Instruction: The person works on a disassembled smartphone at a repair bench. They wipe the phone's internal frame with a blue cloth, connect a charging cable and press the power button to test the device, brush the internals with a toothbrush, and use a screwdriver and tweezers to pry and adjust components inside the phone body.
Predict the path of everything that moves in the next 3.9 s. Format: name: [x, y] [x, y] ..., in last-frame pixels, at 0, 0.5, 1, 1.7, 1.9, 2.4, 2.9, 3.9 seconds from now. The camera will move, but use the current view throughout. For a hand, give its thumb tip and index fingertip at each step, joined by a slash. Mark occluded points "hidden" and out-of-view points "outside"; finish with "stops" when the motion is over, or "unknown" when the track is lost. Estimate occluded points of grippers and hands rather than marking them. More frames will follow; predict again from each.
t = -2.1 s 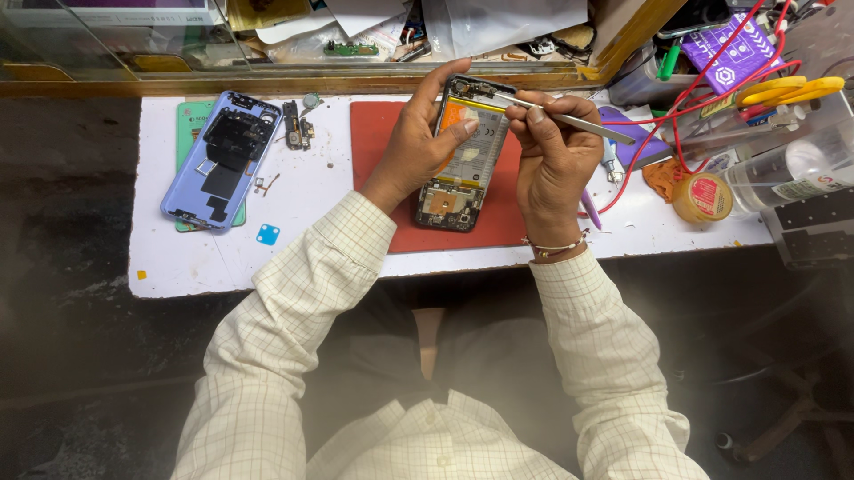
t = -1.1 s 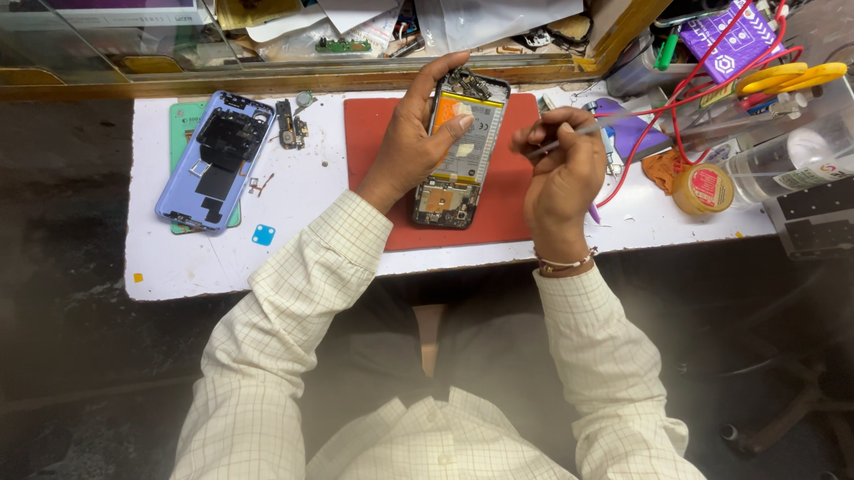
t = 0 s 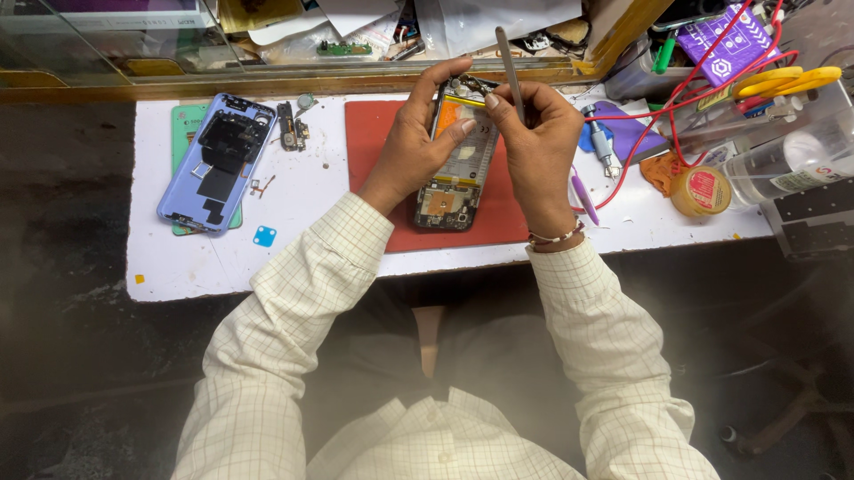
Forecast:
metal tweezers: [511, 77] [513, 71] [493, 73] [557, 87] [556, 111] [546, 116] [537, 103] [521, 99]
left hand: [472, 126]/[466, 64] [469, 123]/[464, 69] [455, 97]/[462, 91] [447, 91]/[456, 93] [445, 92]/[454, 95] [446, 91]/[451, 93] [450, 92]/[453, 95] [459, 93]/[462, 96]
right hand: [492, 97]/[495, 93] [493, 98]/[494, 89] [482, 96]/[482, 88] [538, 86]/[507, 89] [552, 100]/[519, 101] [508, 112]/[509, 101] [504, 107]/[502, 94] [501, 106]/[491, 93]

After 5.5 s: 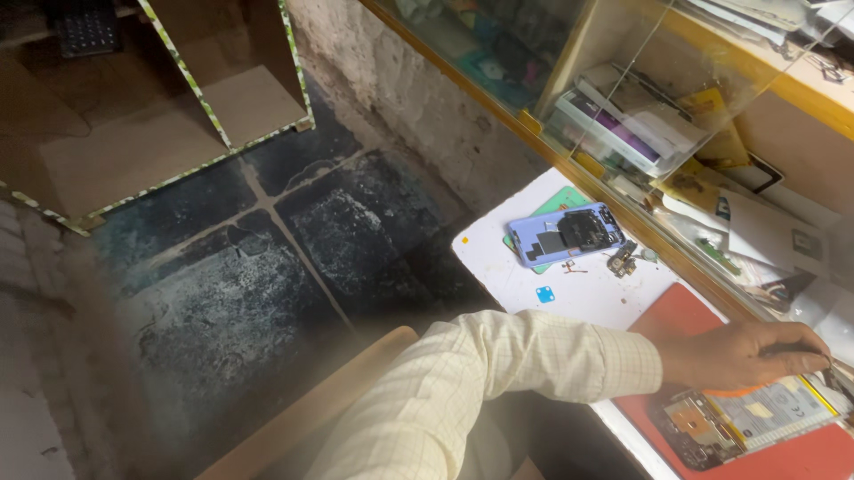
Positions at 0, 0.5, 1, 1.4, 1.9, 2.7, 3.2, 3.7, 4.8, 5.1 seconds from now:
opened smartphone body: [747, 419] [747, 414] [745, 416] [717, 420] [712, 409] [709, 403] [706, 399] [705, 400] [665, 404] [665, 404]
small black circuit board: hidden [833, 373] [820, 375] [809, 376] [795, 378] [797, 381] [776, 394] [784, 387] [695, 373] [697, 367]
left hand: [830, 365]/[830, 371] [837, 363]/[838, 370] [824, 367]/[826, 374] [788, 367]/[803, 366] [777, 360]/[784, 368] [776, 365]/[793, 375] [743, 367]/[779, 349] [736, 352]/[777, 353] [699, 323]/[692, 339] [697, 321]/[693, 335]

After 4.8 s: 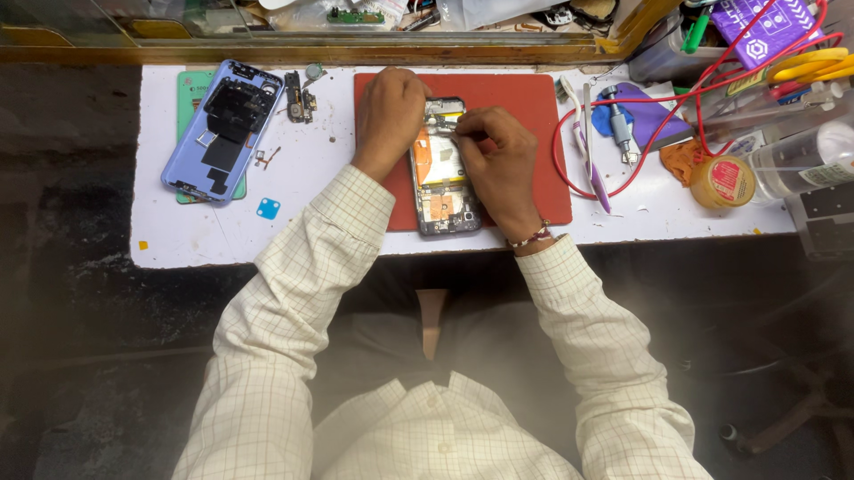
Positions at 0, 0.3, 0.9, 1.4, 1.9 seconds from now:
small black circuit board: [442, 124] [440, 116] [445, 107] [448, 100] [446, 99]
left hand: [413, 81]/[423, 97] [411, 80]/[422, 93] [429, 96]/[433, 94] stops
right hand: [460, 132]/[461, 129] [458, 123]/[463, 119] [461, 108]/[466, 104] [462, 104]/[465, 96] [462, 105]/[462, 95]

